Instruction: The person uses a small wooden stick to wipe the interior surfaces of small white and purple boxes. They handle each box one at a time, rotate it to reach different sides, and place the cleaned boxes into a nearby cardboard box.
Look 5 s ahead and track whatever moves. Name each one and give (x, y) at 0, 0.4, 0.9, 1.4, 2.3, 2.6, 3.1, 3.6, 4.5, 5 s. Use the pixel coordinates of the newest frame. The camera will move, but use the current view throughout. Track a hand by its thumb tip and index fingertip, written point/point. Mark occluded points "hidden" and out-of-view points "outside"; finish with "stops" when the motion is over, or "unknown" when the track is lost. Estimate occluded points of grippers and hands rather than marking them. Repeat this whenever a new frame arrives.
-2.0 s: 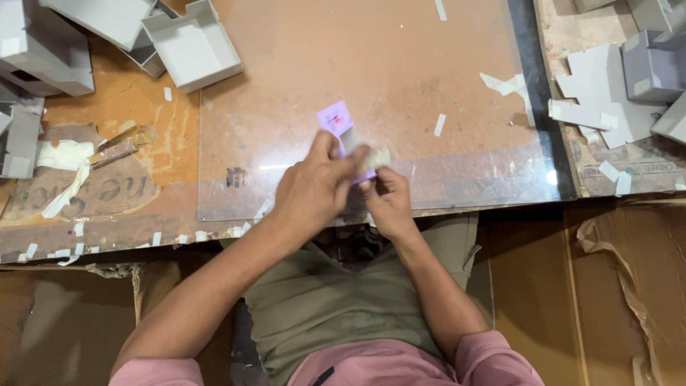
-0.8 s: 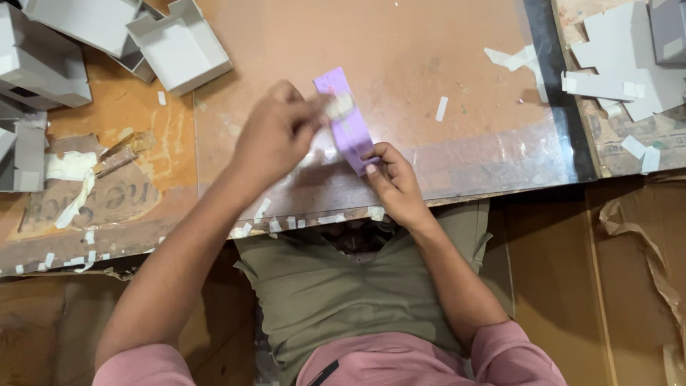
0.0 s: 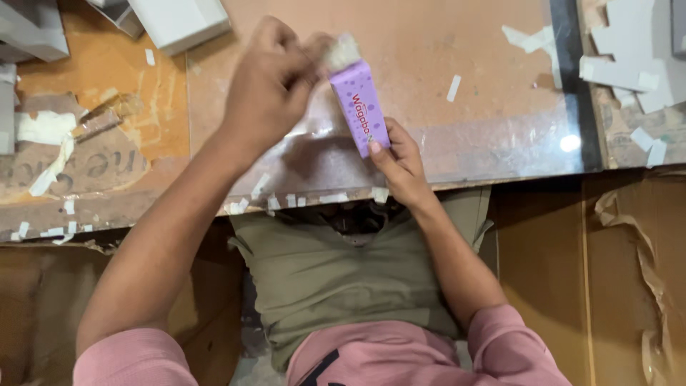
flat wooden stick: (330, 58) (370, 139) (343, 67) (353, 99) (379, 142) (363, 106) (355, 70) (349, 103) (387, 99) (365, 139)
purple and white box: (359, 108) (365, 114) (365, 128) (370, 106) (367, 108) (361, 104) (367, 124) (391, 123) (414, 133) (399, 126)
left hand: (318, 71)/(330, 45) (351, 148)/(374, 122) (334, 80)/(347, 58) (346, 114)/(357, 95) (353, 143)/(373, 122) (347, 117)/(363, 99) (350, 82)/(358, 66) (342, 117)/(347, 108) (422, 130)/(421, 126) (382, 174)/(385, 171)
right hand: (369, 144)/(362, 125) (363, 164)/(364, 152) (366, 168)/(363, 145) (364, 168)/(364, 143) (374, 155)/(365, 145) (367, 166)/(363, 145) (370, 164)/(364, 158) (416, 161)/(454, 124) (387, 175)/(493, 120) (393, 179)/(474, 111)

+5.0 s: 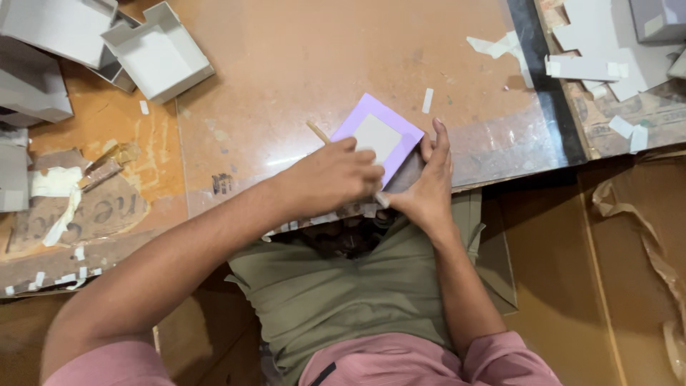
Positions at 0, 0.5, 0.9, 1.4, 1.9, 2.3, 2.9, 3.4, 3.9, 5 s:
flat wooden stick: (341, 154) (324, 147) (290, 195) (292, 183) (304, 187) (284, 194) (281, 183) (358, 36) outside (359, 8)
purple and white box: (375, 139) (382, 139) (641, 187) outside hidden hidden hidden hidden hidden hidden
left hand: (360, 186)/(364, 182) (334, 160)/(349, 157) (281, 209)/(294, 192) (275, 191)/(284, 182) (293, 192)/(298, 183) (289, 197)/(284, 181) (292, 188)/(285, 166) (367, 27)/(364, 9) (356, 13)/outside (365, 4)/outside
right hand: (375, 189)/(440, 118) (377, 184)/(436, 127) (579, 236)/outside outside (468, 146)/(479, 135) (267, 94)/(264, 58) (357, 26)/(357, 8) outside outside outside

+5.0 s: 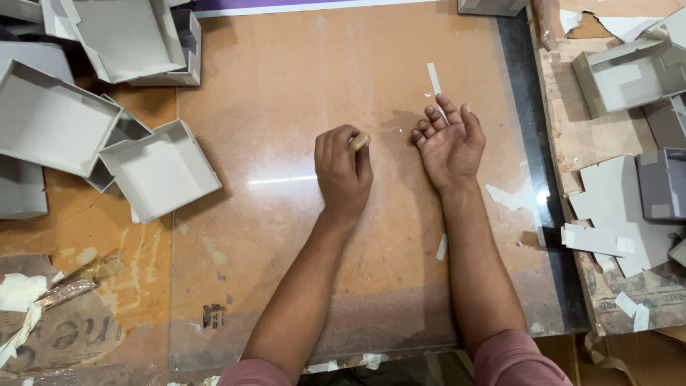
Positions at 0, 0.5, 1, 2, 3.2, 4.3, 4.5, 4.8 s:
flat wooden stick: (357, 144) (373, 126) (374, 122) (404, 124) (398, 157) (390, 120) (392, 122) (395, 128)
left hand: (365, 139)/(358, 133) (359, 141)/(361, 128) (363, 143)/(363, 133) (367, 147)/(371, 141) (383, 156)/(391, 136) (373, 147)/(375, 131) stops
right hand: (467, 107)/(440, 99) (458, 108)/(436, 99) (457, 108)/(435, 101) (452, 107)/(432, 103) (400, 127)/(391, 114) stops

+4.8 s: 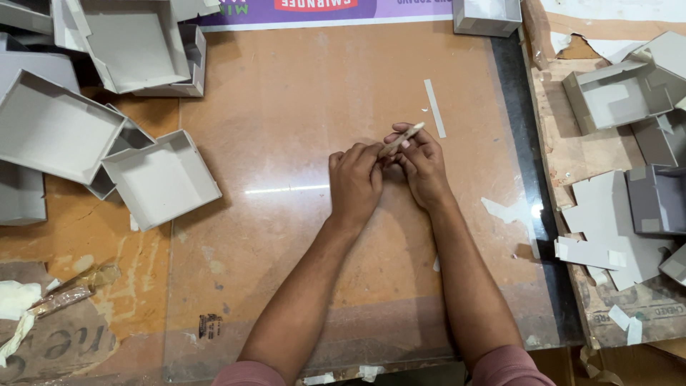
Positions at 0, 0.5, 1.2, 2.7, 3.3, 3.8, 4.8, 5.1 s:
flat wooden stick: (398, 142) (387, 133) (274, 102) (391, 364) (351, 335) (368, 320) (359, 347) (372, 360)
purple and white box: hidden hidden (360, 119) (385, 304) (394, 285) (371, 294) (353, 286) (346, 295)
left hand: (379, 161)/(382, 146) (370, 157)/(371, 148) (298, 126)/(310, 122) (366, 368)/(398, 333) (333, 348)/(360, 317) (347, 335)/(372, 301) (337, 364)/(364, 329) (345, 377)/(375, 338)
right hand: (405, 141)/(396, 127) (407, 139)/(399, 127) (356, 168)/(372, 134) (415, 342)/(388, 319) (410, 319)/(397, 289) (389, 342)/(372, 320) (366, 354)/(360, 323) (371, 343)/(362, 323)

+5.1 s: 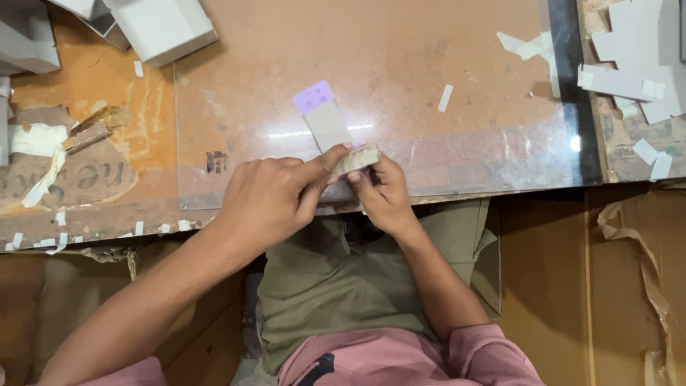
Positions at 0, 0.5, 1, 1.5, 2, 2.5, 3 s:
flat wooden stick: (343, 165) (310, 121) (320, 160) (304, 95) (319, 107) (299, 110) (307, 144)
purple and white box: (330, 129) (337, 143) (344, 140) (348, 136) (342, 147) (334, 156) (321, 141)
left hand: (318, 180)/(346, 143) (290, 147)/(305, 113) (295, 176)/(319, 140) (294, 118)/(308, 81) (297, 135)/(315, 93) (280, 131)/(295, 93) (281, 166)/(302, 128)
right hand: (352, 174)/(347, 162) (359, 173)/(349, 154) (347, 190)/(342, 161) (354, 186)/(348, 161) (346, 189)/(343, 166) (345, 198)/(339, 171) (334, 198)/(329, 177)

